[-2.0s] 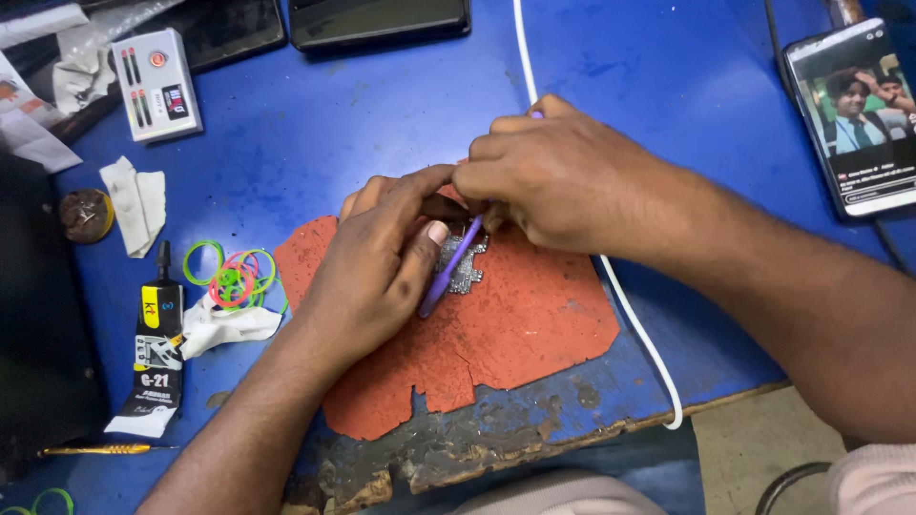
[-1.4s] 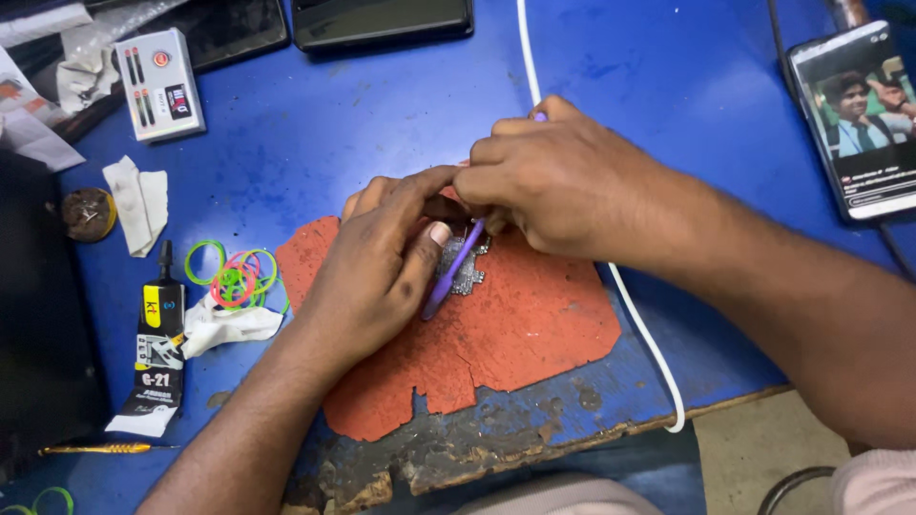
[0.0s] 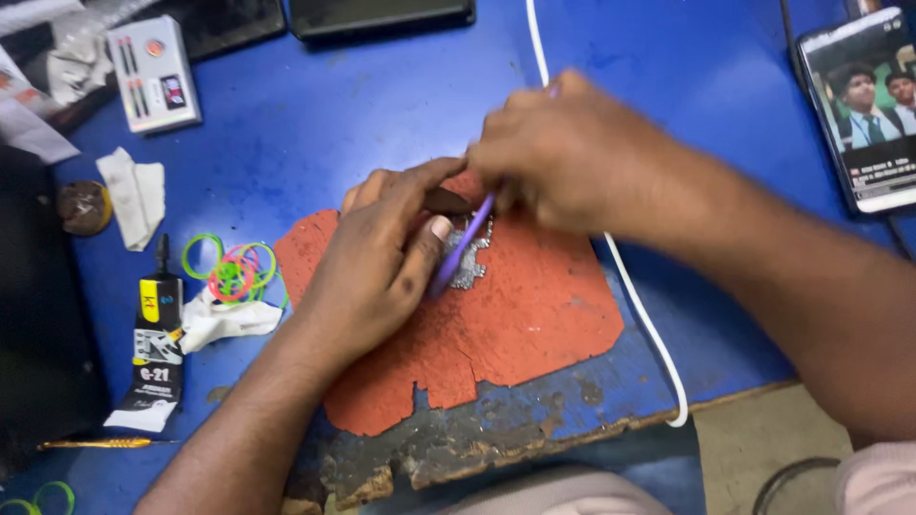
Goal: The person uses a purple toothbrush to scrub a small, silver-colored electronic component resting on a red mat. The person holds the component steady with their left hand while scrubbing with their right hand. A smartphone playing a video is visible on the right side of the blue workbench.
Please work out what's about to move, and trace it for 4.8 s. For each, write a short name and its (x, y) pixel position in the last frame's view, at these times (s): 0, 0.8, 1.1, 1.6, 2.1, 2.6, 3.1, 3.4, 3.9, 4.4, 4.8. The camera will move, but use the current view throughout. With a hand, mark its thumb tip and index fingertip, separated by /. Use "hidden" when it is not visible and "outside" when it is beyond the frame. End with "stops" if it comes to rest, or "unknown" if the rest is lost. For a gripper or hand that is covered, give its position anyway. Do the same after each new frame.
purple toothbrush: (491, 199) (497, 176) (510, 160) (487, 208) (513, 169) (508, 187) (506, 186) (500, 177) (492, 189) (496, 187) (486, 207)
right hand: (512, 198)/(493, 190) (504, 173)/(505, 169) (518, 165)/(516, 152) (511, 208)/(495, 201) (522, 166)/(523, 157) (529, 187)/(515, 179) (524, 186)/(515, 185) (515, 171)/(508, 170) (509, 190)/(484, 186) (513, 184)/(497, 181) (508, 203)/(493, 200)

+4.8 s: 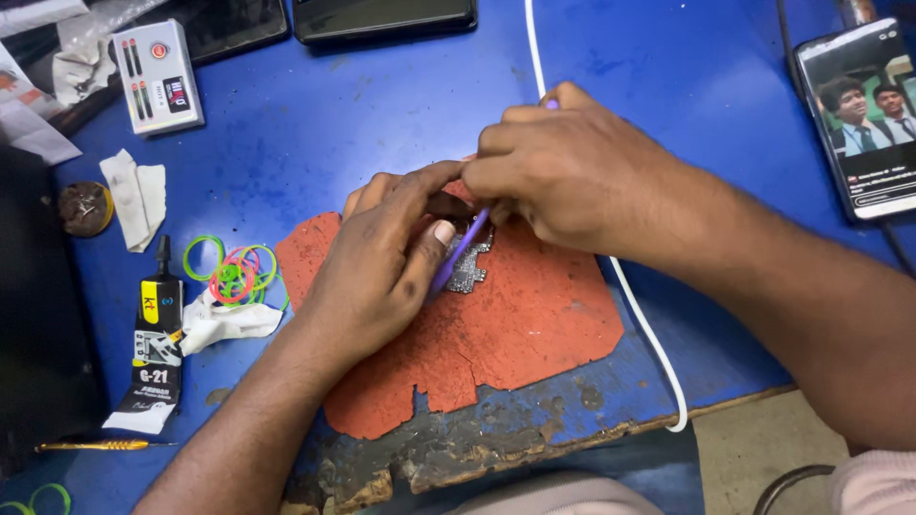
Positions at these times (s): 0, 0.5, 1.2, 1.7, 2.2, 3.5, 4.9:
purple toothbrush: (488, 209) (514, 158) (506, 173) (497, 199) (503, 188) (518, 184) (487, 213)
left hand: (447, 230)/(458, 163) (445, 227)/(457, 166) (443, 224)/(462, 167) (441, 225)/(462, 159) (441, 230)/(465, 166) (425, 242)/(465, 169) (433, 238)/(455, 147)
right hand: (511, 205)/(495, 202) (525, 164)/(525, 152) (533, 169)/(518, 168) (527, 200)/(497, 195) (528, 182)/(507, 180) (541, 187)/(522, 180) (509, 210)/(499, 206)

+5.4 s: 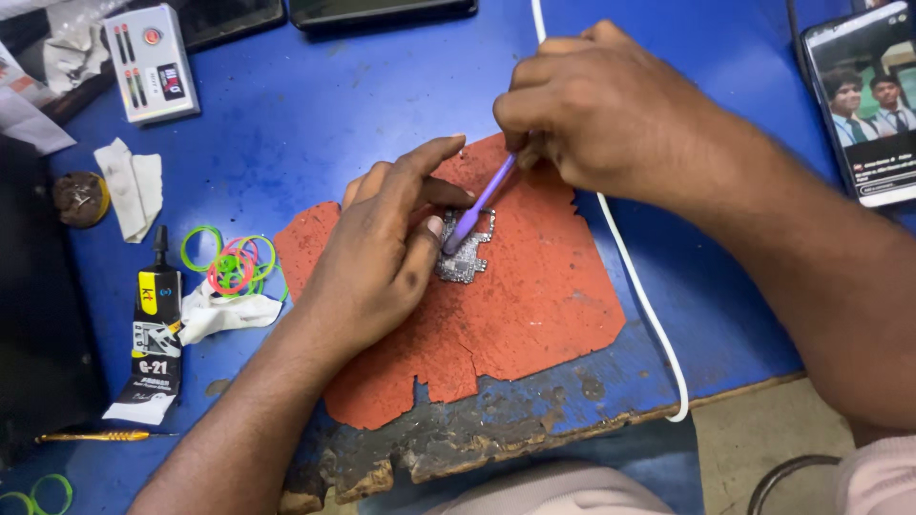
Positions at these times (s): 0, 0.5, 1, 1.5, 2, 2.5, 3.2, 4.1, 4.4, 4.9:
purple toothbrush: (515, 154) (487, 210) (515, 151) (490, 201) (517, 151) (493, 189) (508, 171) (492, 203) (494, 195) (533, 142)
right hand: (529, 156)/(529, 144) (518, 208)/(500, 201) (526, 147)/(527, 140) (510, 195)/(505, 193) (533, 147)/(529, 143) (519, 186)/(505, 189) (520, 168)/(513, 164) (526, 194)/(500, 195) (533, 188)/(507, 186) (543, 143)/(543, 128)

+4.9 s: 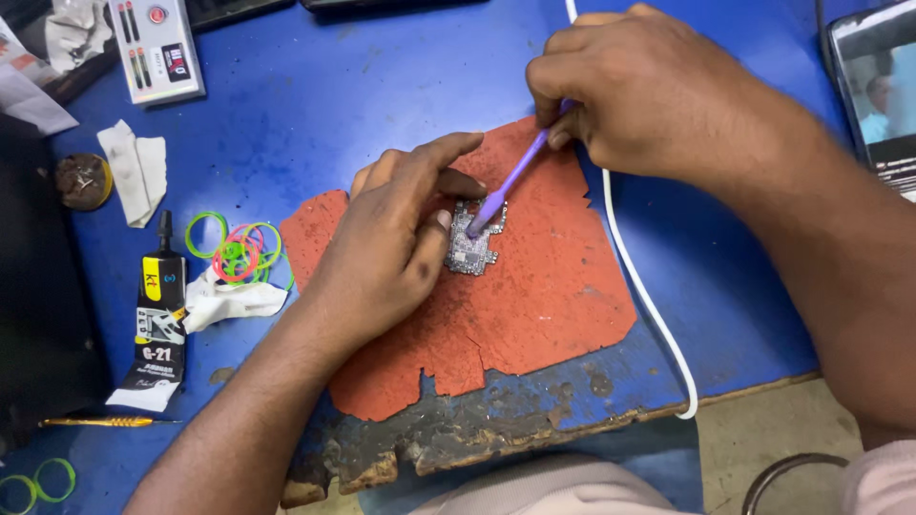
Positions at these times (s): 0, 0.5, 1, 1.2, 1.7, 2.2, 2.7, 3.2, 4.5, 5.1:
purple toothbrush: (545, 134) (513, 186) (540, 144) (510, 199) (546, 142) (512, 196) (528, 143) (502, 202) (514, 173) (537, 145)
right hand: (555, 136)/(556, 120) (548, 181)/(528, 175) (551, 152)/(551, 132) (543, 191)/(517, 184) (554, 141)/(557, 120) (543, 194)/(518, 186) (538, 147)/(544, 130) (534, 195)/(507, 187) (538, 178)/(520, 173) (543, 146)/(547, 129)

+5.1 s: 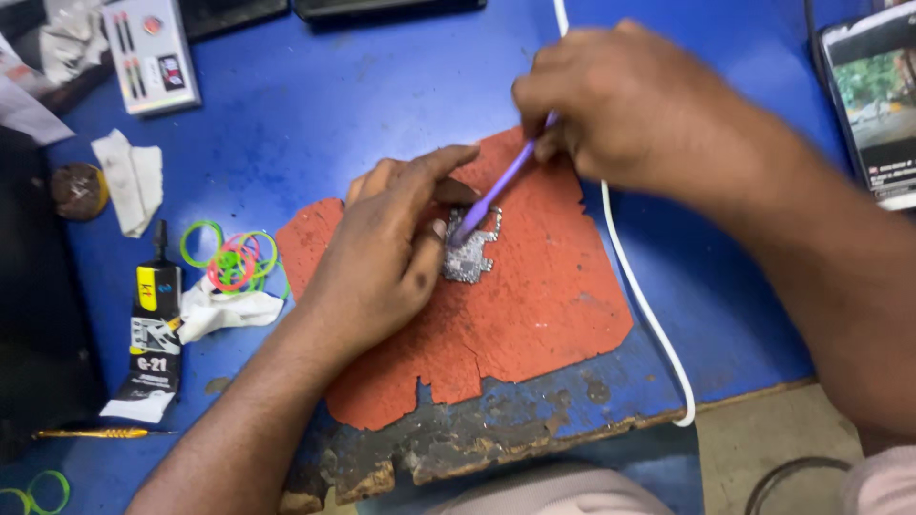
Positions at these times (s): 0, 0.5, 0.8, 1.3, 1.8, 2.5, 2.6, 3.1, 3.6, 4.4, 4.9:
purple toothbrush: (532, 146) (505, 196) (503, 200) (536, 143) (503, 200) (512, 190) (533, 148) (495, 207) (519, 150) (498, 192) (521, 151)
right hand: (539, 147)/(542, 130) (540, 197)/(511, 186) (535, 188)/(514, 185) (544, 141)/(547, 129) (531, 191)/(516, 187) (550, 187)/(510, 186) (543, 149)/(546, 132) (520, 198)/(495, 191) (535, 143)/(536, 137) (521, 188)/(504, 182) (532, 143)/(537, 142)

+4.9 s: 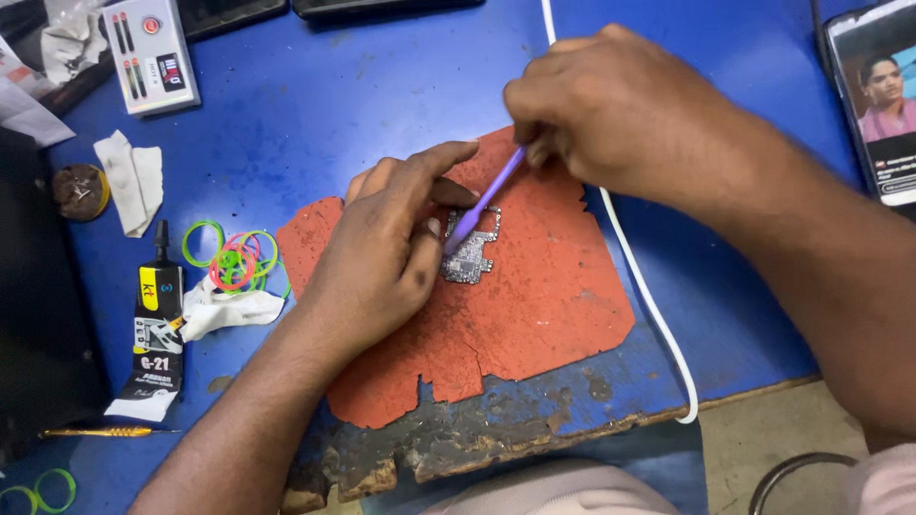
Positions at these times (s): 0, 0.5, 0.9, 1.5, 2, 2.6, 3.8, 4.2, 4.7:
purple toothbrush: (521, 152) (493, 200) (503, 186) (497, 195) (525, 148) (519, 155) (506, 198) (523, 163) (510, 191)
right hand: (532, 143)/(537, 142) (526, 195)/(506, 186) (523, 183)/(506, 175) (530, 194)/(507, 187) (535, 147)/(545, 136) (540, 148)/(539, 145) (538, 205)/(504, 194) (551, 155)/(537, 145) (544, 190)/(515, 187)

